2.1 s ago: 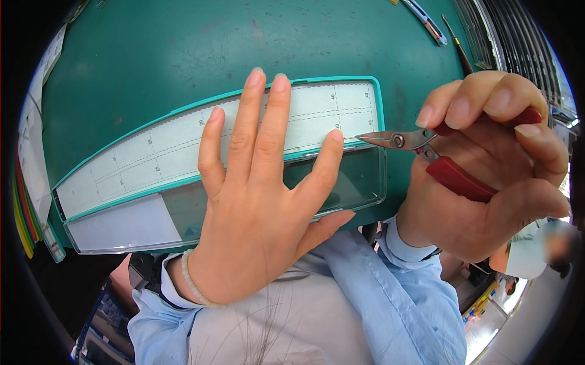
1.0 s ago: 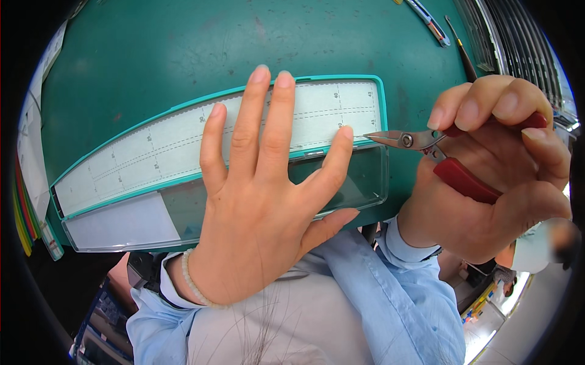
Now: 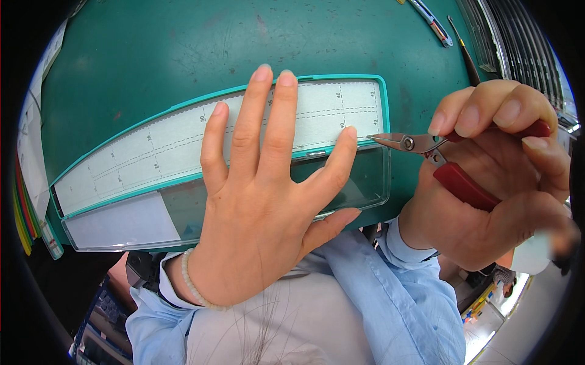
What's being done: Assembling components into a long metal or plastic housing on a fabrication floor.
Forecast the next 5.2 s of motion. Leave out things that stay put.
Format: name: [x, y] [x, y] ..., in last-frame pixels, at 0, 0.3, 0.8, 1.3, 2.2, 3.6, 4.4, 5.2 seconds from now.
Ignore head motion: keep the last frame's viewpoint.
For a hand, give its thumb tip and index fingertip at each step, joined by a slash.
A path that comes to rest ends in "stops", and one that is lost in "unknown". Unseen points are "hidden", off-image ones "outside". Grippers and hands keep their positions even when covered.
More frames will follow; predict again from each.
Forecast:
red-handled pliers: [437, 149] [434, 151] [437, 153] [437, 135] [459, 109] [460, 116] stops
left hand: [344, 212]/[343, 140] [343, 210]/[343, 140] [335, 215]/[330, 138] [334, 207]/[326, 128] unknown
right hand: [554, 263]/[549, 141] [553, 261]/[548, 146] [554, 245]/[548, 148] [560, 239]/[537, 122] [514, 86]/[483, 74] [516, 96]/[486, 83] unknown

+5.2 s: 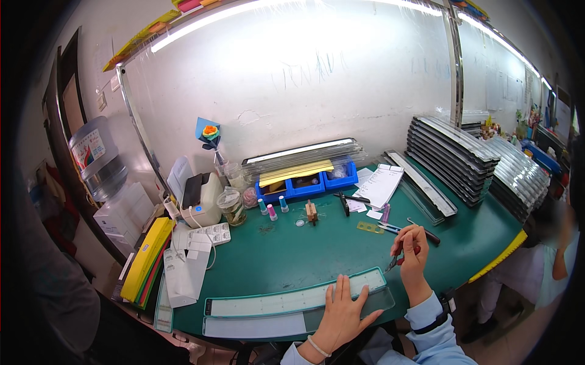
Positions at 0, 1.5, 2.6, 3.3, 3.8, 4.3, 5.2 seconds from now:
red-handled pliers: [399, 258] [394, 265] hidden hidden hidden hidden [360, 274]
right hand: [410, 234]/[406, 241] [430, 245]/[409, 238] unknown

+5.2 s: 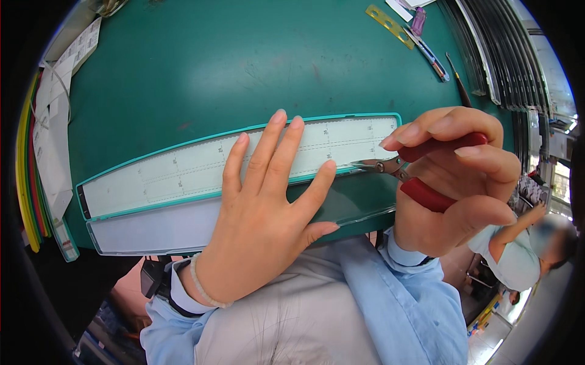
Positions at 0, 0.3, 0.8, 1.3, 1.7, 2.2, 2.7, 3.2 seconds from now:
left hand: [323, 227]/[331, 169] [329, 230]/[333, 167] [335, 234]/[333, 168] unknown
right hand: [507, 240]/[469, 145] [507, 252]/[478, 147] [507, 258]/[482, 157] [512, 255]/[485, 160] [513, 248]/[484, 154] [518, 237]/[486, 152] [515, 240]/[483, 158] [515, 227]/[477, 146]

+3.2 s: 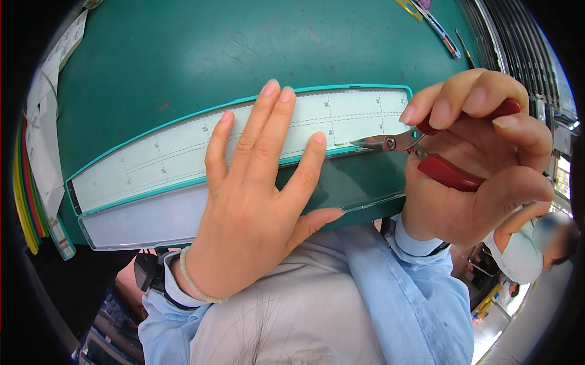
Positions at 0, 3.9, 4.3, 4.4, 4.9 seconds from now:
red-handled pliers: [418, 146] hidden [471, 144] [461, 140] [460, 143]
left hand: [326, 214]/[320, 139] [98, 220]/[89, 201] [138, 214]/[111, 192] [129, 217]/[104, 195] [130, 213]/[111, 186]

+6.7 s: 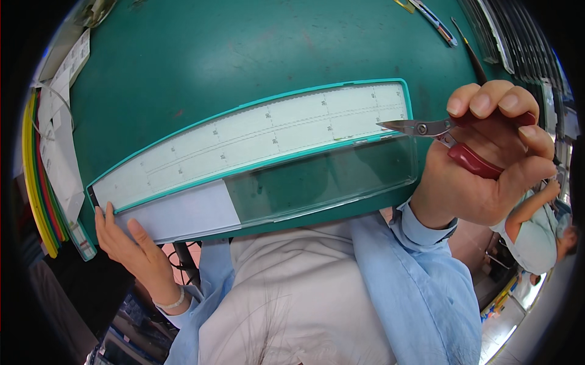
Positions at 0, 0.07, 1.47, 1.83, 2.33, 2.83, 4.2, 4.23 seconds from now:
red-handled pliers: [448, 132] [448, 133] [444, 132] [444, 133] [444, 131] [444, 133] [469, 87] [469, 87]
right hand: [549, 190]/[531, 138] [549, 188]/[531, 137] [548, 182]/[528, 134] [548, 185]/[529, 135] [549, 185]/[527, 134] [548, 185]/[528, 135] [403, 195]/[411, 188] [398, 194]/[406, 185]

